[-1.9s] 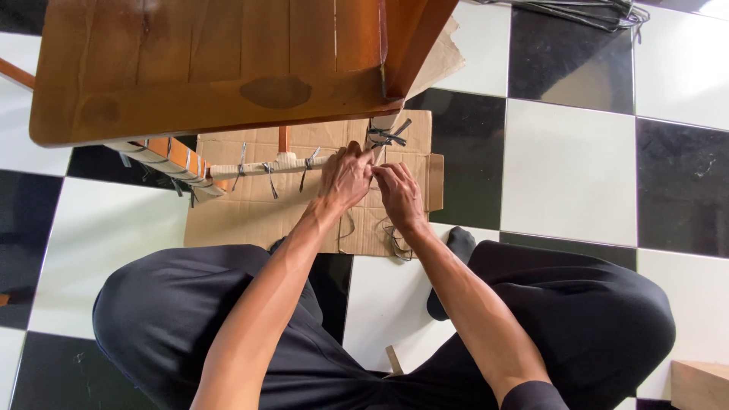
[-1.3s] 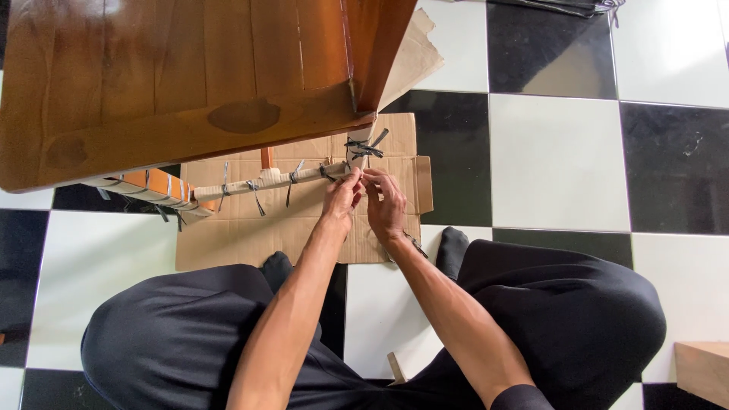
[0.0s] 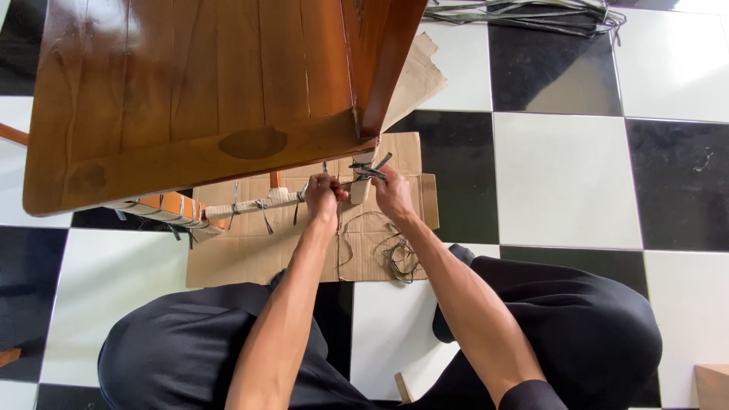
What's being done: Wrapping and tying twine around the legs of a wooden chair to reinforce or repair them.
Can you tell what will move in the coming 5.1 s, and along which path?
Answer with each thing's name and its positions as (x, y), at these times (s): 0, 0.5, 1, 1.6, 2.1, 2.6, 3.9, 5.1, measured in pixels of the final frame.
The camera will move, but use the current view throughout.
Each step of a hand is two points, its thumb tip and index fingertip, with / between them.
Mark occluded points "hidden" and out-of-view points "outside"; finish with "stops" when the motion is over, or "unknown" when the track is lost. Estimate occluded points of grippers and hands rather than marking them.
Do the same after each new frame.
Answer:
dark twine strip: (355, 180) (365, 180) (368, 188) (362, 196) (361, 190) (359, 186) (366, 187) (358, 170)
dark twine strip: hidden hidden hidden hidden hidden hidden (394, 234) (395, 214)
left hand: (325, 174)/(330, 180) (360, 186)/(355, 190) (364, 184)/(361, 184) (366, 186)/(361, 185) (368, 189)/(365, 190) (361, 188)/(362, 188) (350, 195)/(345, 193) (344, 222)/(345, 221)
right hand: (373, 178)/(371, 179) (373, 181)/(369, 185) (368, 192)/(363, 198) (369, 192)/(365, 193) (368, 184)/(372, 183) (363, 191)/(362, 183) (423, 189)/(419, 195) (390, 213)/(387, 215)

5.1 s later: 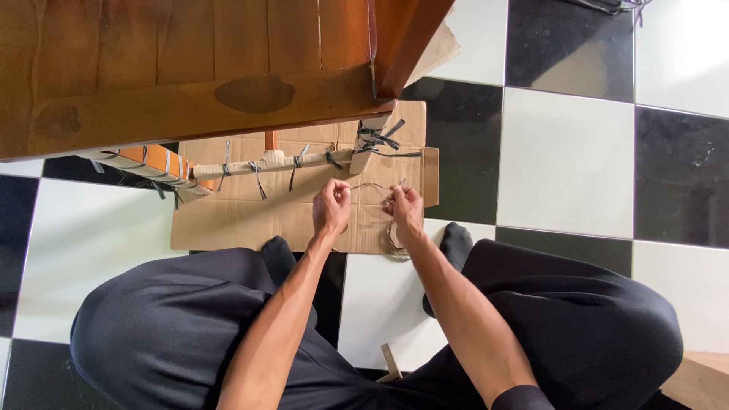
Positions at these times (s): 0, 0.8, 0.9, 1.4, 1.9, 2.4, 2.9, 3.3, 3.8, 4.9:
dark twine strip: (400, 187) (354, 163) (351, 162) (360, 155) (357, 156) (362, 148) (366, 153) (361, 158) (369, 146) (365, 152)
left hand: (347, 191)/(348, 190) (342, 153)/(342, 159) (341, 154)/(344, 158) (347, 166)/(350, 171) (356, 171)/(360, 168) (354, 152)/(361, 152) (361, 156)/(356, 168) (361, 154)/(361, 160) (339, 147)/(339, 148) (344, 149)/(345, 151)
right hand: (395, 186)/(392, 187) (386, 154)/(383, 153) (386, 159)/(383, 159) (372, 155)/(367, 152) (361, 156)/(357, 152) (364, 159)/(359, 155) (367, 161)/(366, 160) (363, 157)/(363, 159) (396, 147)/(390, 147) (377, 152)/(376, 155)

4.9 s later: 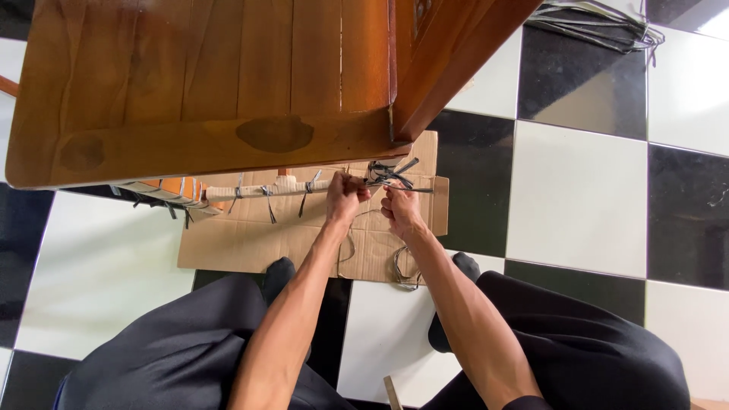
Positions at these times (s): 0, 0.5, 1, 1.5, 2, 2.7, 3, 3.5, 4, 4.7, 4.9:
left hand: (355, 179)/(356, 181) (374, 187)/(371, 191) (379, 186)/(376, 189) (381, 188)/(373, 190) (378, 187)/(373, 191) (376, 189)/(372, 191) (374, 188)/(371, 191) (377, 189)/(373, 191) (375, 190)/(370, 191) (370, 189)/(368, 192) (363, 186)/(360, 186)
right hand: (389, 184)/(388, 188) (389, 182)/(386, 186) (389, 188)/(384, 192) (380, 193)/(377, 197) (373, 200)/(370, 201) (384, 195)/(382, 192) (378, 201)/(375, 200) (380, 190)/(377, 192) (382, 185)/(378, 189) (384, 189)/(381, 191) (390, 184)/(391, 187)

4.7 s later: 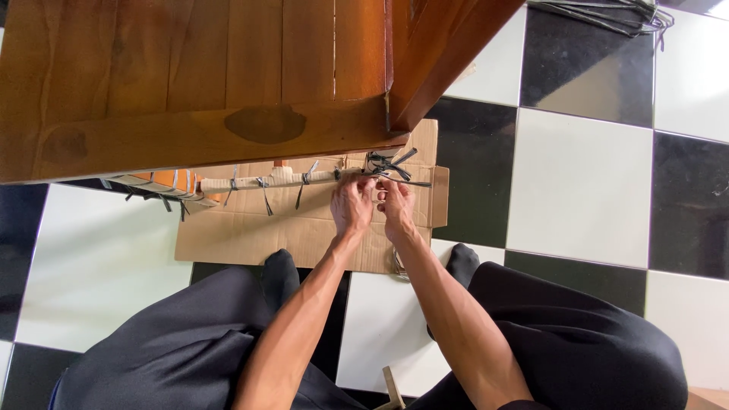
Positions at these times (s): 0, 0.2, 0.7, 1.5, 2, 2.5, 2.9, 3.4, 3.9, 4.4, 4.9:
dark twine strip: (377, 180) (375, 177) (358, 177) (358, 177) (358, 177) (358, 177) hidden hidden hidden hidden hidden
dark twine strip: (396, 264) (396, 264) (397, 256) (386, 268) (361, 273) (403, 224) hidden hidden hidden (356, 220) (364, 223)
left hand: (371, 180)/(369, 182) (364, 176)/(361, 176) (366, 225)/(362, 228) (360, 271)/(360, 263) (285, 318)/(293, 284) (286, 265)/(286, 247) (373, 249)/(374, 242) (367, 239)/(365, 237) (366, 234)/(367, 242) (375, 242)/(377, 242) (366, 229)/(376, 228)
right hand: (385, 179)/(383, 182) (392, 174)/(392, 177) (404, 235)/(403, 239) (402, 247)/(395, 246) (352, 266)/(356, 257) (409, 220)/(419, 213) (424, 219)/(422, 223) (404, 233)/(399, 235) (374, 237)/(375, 237) (375, 229)/(368, 223) (377, 235)/(376, 231)

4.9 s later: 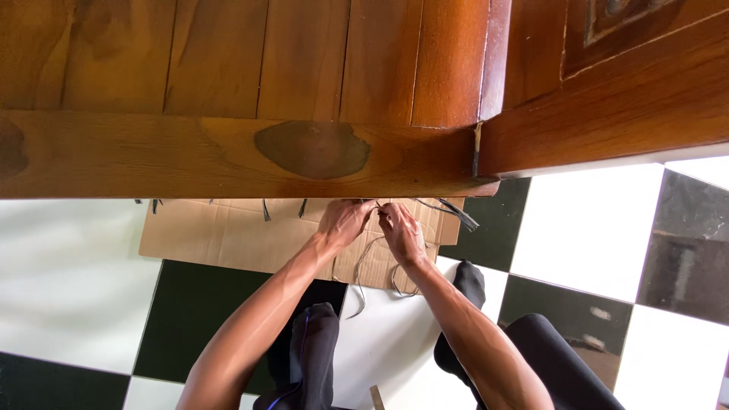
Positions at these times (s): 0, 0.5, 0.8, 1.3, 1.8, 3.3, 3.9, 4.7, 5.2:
dark twine strip: (377, 205) (378, 206) (377, 207) (379, 207) (383, 207) (376, 209) (391, 218) (384, 218) (382, 215)
left hand: (369, 207)/(378, 206) (379, 208)/(376, 206) (380, 202)/(371, 209) (380, 205)/(371, 216) (372, 204)/(369, 206) (382, 200)/(381, 202) (393, 211)/(375, 209) (386, 214)/(366, 205) (378, 215)/(369, 208)
right hand: (381, 216)/(381, 211) (382, 215)/(381, 212) (385, 213)/(384, 212) (379, 217)/(382, 210) (393, 211)/(391, 212) (399, 206)/(395, 221) (383, 220)/(379, 224) (384, 217)/(382, 220) (395, 210)/(398, 214)

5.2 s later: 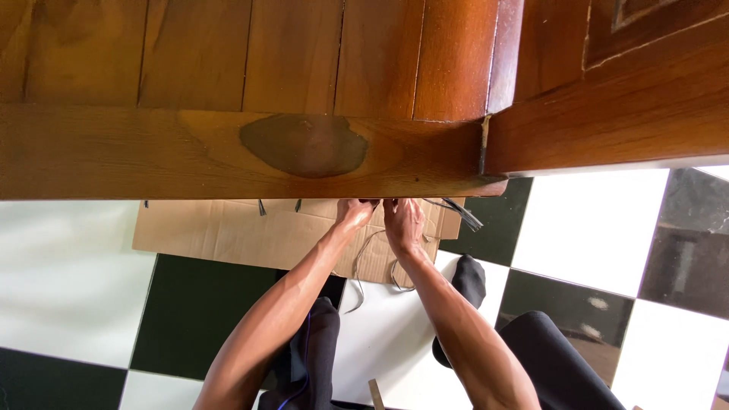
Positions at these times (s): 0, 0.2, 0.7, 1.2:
left hand: (374, 201)/(365, 195) (374, 203)/(364, 197) (372, 205)/(367, 189) (372, 186)/(367, 199)

